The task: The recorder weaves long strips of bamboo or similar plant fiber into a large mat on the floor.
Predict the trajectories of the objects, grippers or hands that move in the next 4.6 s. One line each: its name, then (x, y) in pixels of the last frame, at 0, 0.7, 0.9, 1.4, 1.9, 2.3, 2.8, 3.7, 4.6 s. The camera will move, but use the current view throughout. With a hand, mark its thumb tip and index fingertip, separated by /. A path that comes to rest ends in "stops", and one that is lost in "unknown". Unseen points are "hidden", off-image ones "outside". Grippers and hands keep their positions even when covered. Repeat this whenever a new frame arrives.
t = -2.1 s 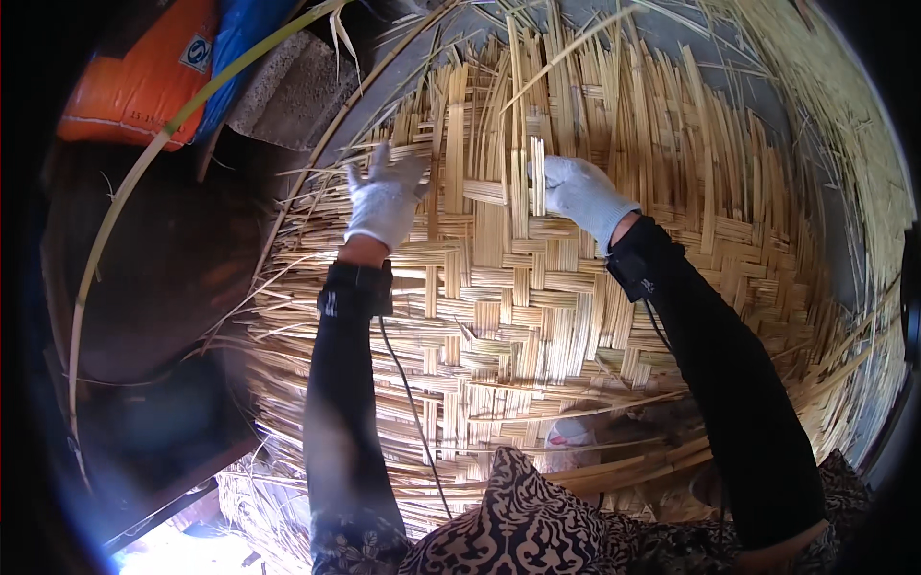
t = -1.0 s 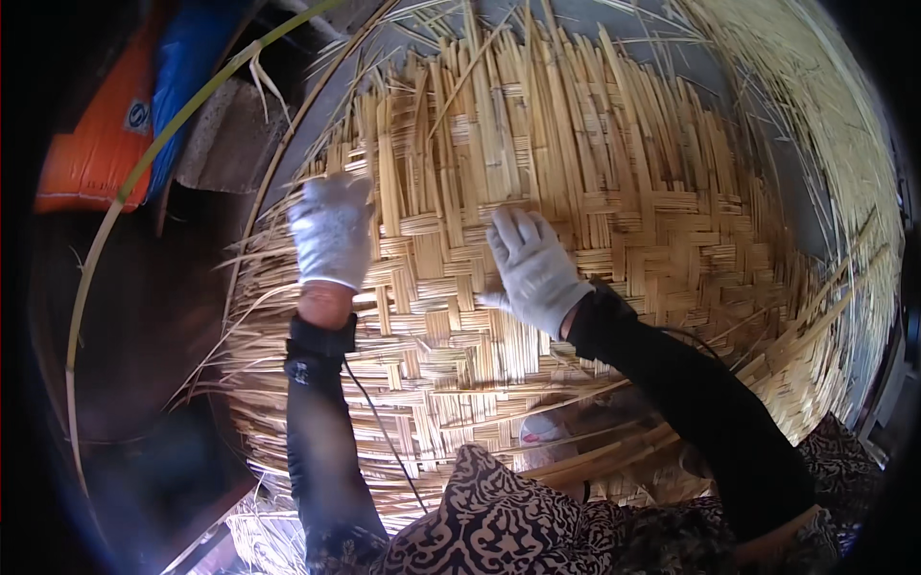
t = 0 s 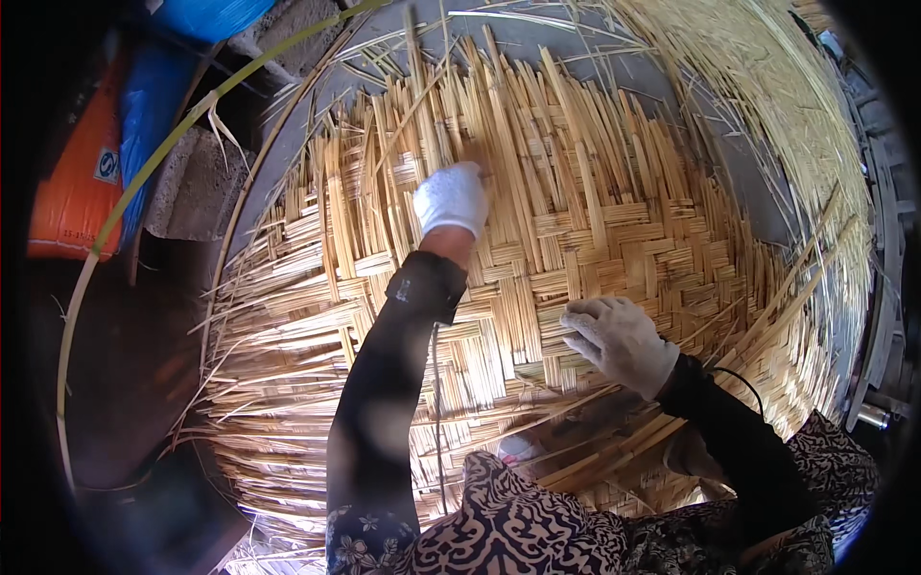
long wide flat reed strip: hidden hidden hidden hidden hidden hidden hidden (683, 379) (660, 403)
thin narrow reed strip: (561, 401) (561, 401) (561, 401) (561, 401) (540, 385) (529, 362) (554, 337) stops
bunch of spare reed strips: (648, 431) (648, 431) (648, 431) (648, 431) (648, 431) (648, 431) (673, 414) (673, 386) (672, 433)
left hand: (473, 188)/(468, 167) (518, 191)/(483, 171) (502, 195)/(463, 168) (543, 305)/(530, 268) (485, 420)/(477, 411) (464, 397)/(463, 377) (564, 481)/(571, 440) (549, 461)/(541, 449) (547, 460)/(542, 427)
right hand: (569, 342)/(568, 320) (620, 296)/(620, 286) (646, 279)/(645, 271) (653, 354)/(652, 345) (628, 351)/(626, 343) (666, 344)/(665, 332) (672, 420)/(671, 409) (721, 380)/(720, 374) (701, 425)/(705, 412)

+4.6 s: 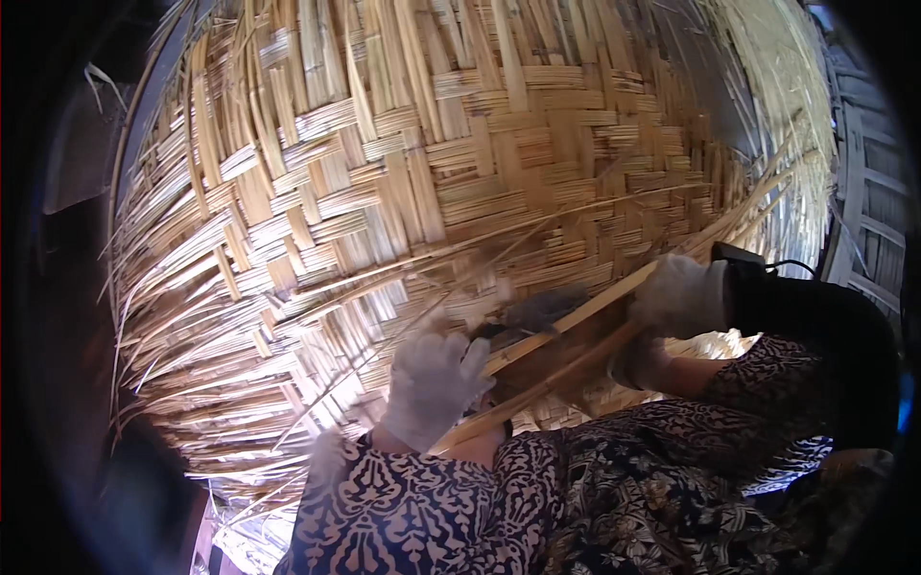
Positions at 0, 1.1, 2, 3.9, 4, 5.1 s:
long wide flat reed strip: (597, 303) (510, 295) (454, 251) (444, 519) (439, 521) (393, 289)
bunch of spare reed strips: (612, 338) (607, 295) stops
left hand: (470, 373)/(459, 334) (196, 404)/(207, 380) (329, 370)/(334, 362) (398, 452)/(357, 449) (398, 444)/(353, 439) (327, 388)/(312, 374)
right hand: (646, 331)/(650, 316) (528, 307)/(507, 256) (470, 287)/(452, 248) (373, 364)/(390, 361) (367, 376)/(388, 378) unknown

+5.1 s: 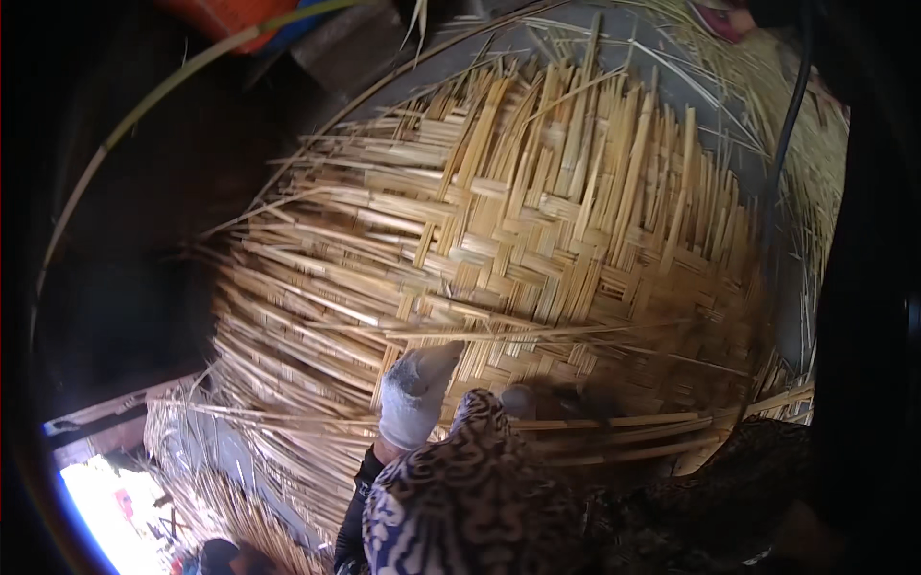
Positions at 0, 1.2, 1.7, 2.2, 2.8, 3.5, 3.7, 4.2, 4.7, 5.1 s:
long wide flat reed strip: (554, 332) (711, 304) (733, 330) (670, 250) (607, 265) (633, 258) (630, 279) (714, 304) (719, 322) (705, 326)
left hand: (454, 365)/(457, 347) (410, 185)/(431, 170) (418, 188)/(442, 196) (525, 202)/(530, 208) (527, 238)/(514, 220) (164, 406)/(178, 399) (160, 444)/(174, 436) (372, 233)/(382, 241) (401, 226)/(416, 238) (337, 284)/(357, 293)

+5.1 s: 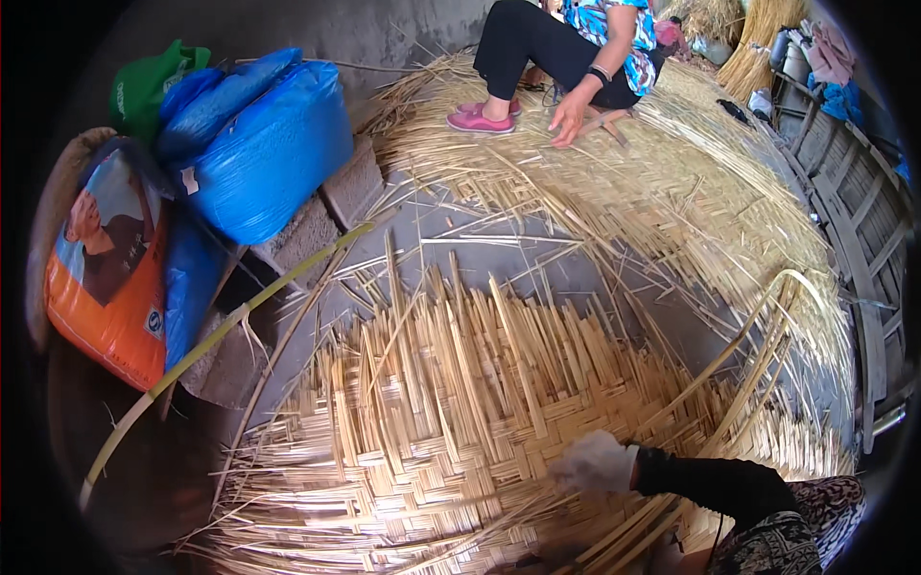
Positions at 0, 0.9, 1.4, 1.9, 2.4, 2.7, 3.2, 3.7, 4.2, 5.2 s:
long wide flat reed strip: (612, 447) (586, 470) (586, 470) (586, 470) (586, 470) (586, 470) (586, 470) (586, 470) (598, 454) (521, 437)
left hand: (310, 564)/(329, 564) (342, 476)/(367, 481) (307, 504)/(336, 506) (360, 548)/(383, 560) (375, 561)/(395, 572) (380, 565)/outside (395, 574)/outside (394, 529)/(402, 536) (464, 527)/(466, 523) (409, 464)/(423, 469)
right hand: (561, 483)/(564, 476) (646, 491)/(630, 479) (692, 531)/(669, 532) (671, 550)/(677, 535) (660, 567)/(664, 550) (656, 571)/(659, 554) (654, 569)/(658, 552) (670, 569)/(661, 560) (797, 521)/(790, 501) (557, 429)/(554, 422)

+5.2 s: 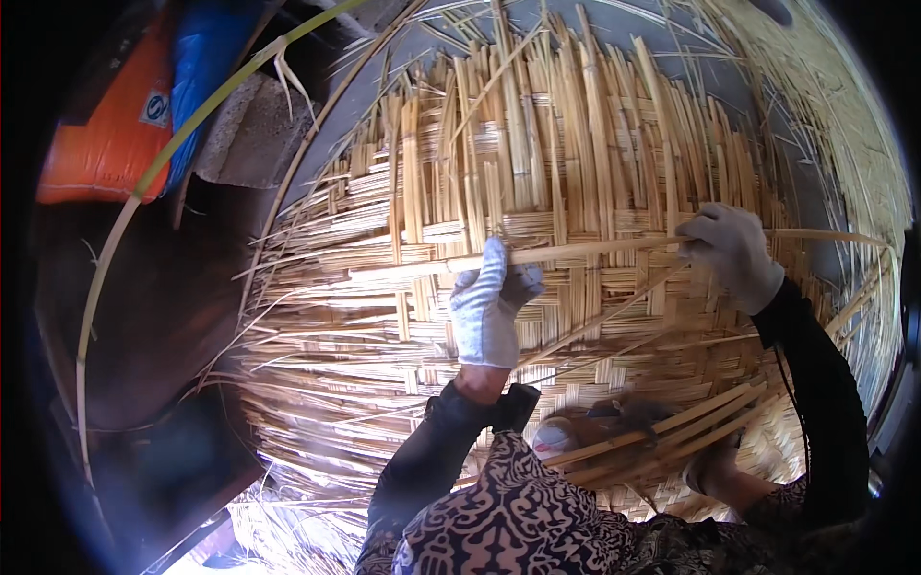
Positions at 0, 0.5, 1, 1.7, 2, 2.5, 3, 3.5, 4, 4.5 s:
long wide flat reed strip: (626, 244) (622, 265) (717, 149) (701, 130) (674, 96) (652, 99) (692, 95) (664, 87) (629, 151) (612, 171)
left hand: (492, 247)/(507, 257) (478, 280)/(494, 258) (464, 159)/(461, 158) (500, 160)/(498, 164) (506, 156)/(499, 160) (429, 86)/(499, 88) (566, 99)/(571, 108) (548, 63)/(590, 70) (424, 108)/(415, 91) (422, 159)/(415, 152)
right hand: (686, 246)/(686, 236) (682, 262)/(682, 245) (726, 209)/(737, 218) (693, 158)/(680, 171) (669, 112)/(654, 124) (655, 118)/(643, 129) (688, 123)/(660, 114) (675, 115)/(653, 110) (672, 164)/(665, 144) (682, 183)/(691, 190)

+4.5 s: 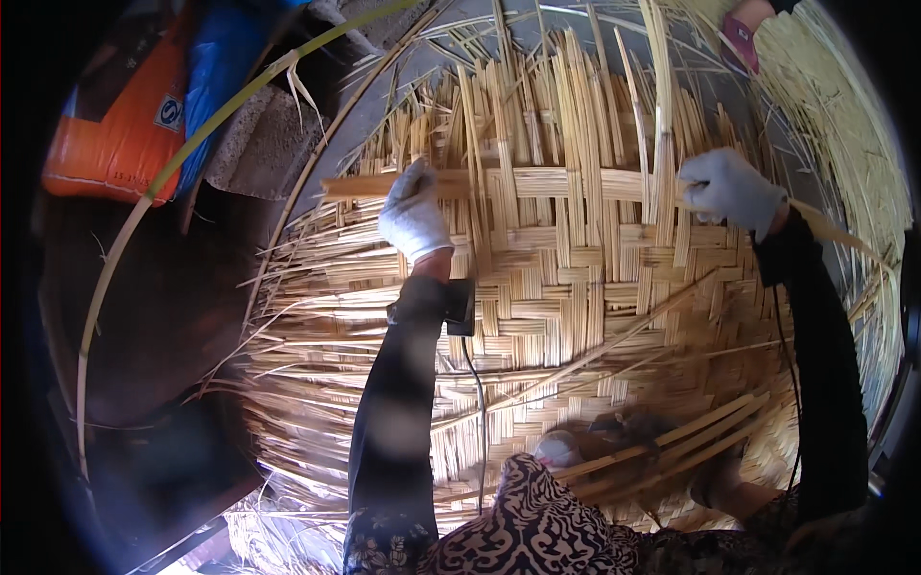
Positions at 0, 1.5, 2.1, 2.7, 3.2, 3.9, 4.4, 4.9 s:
long wide flat reed strip: (619, 184) (626, 208) (622, 208) (630, 205) (626, 207) (627, 204) (555, 201) (569, 215)
left hand: (431, 171)/(423, 164) (422, 211)/(411, 199) (424, 208)/(412, 197) (424, 210)/(414, 196) (436, 213)/(425, 199) (435, 199)/(428, 193) (368, 222)/(369, 207) (436, 182)/(421, 182)
right hand: (689, 195)/(697, 201) (598, 160)/(590, 152) (599, 167)/(605, 152) (603, 160)/(608, 147) (588, 171)/(611, 152) (597, 150)/(625, 120) (430, 229)/(421, 178) (396, 187)/(424, 185)

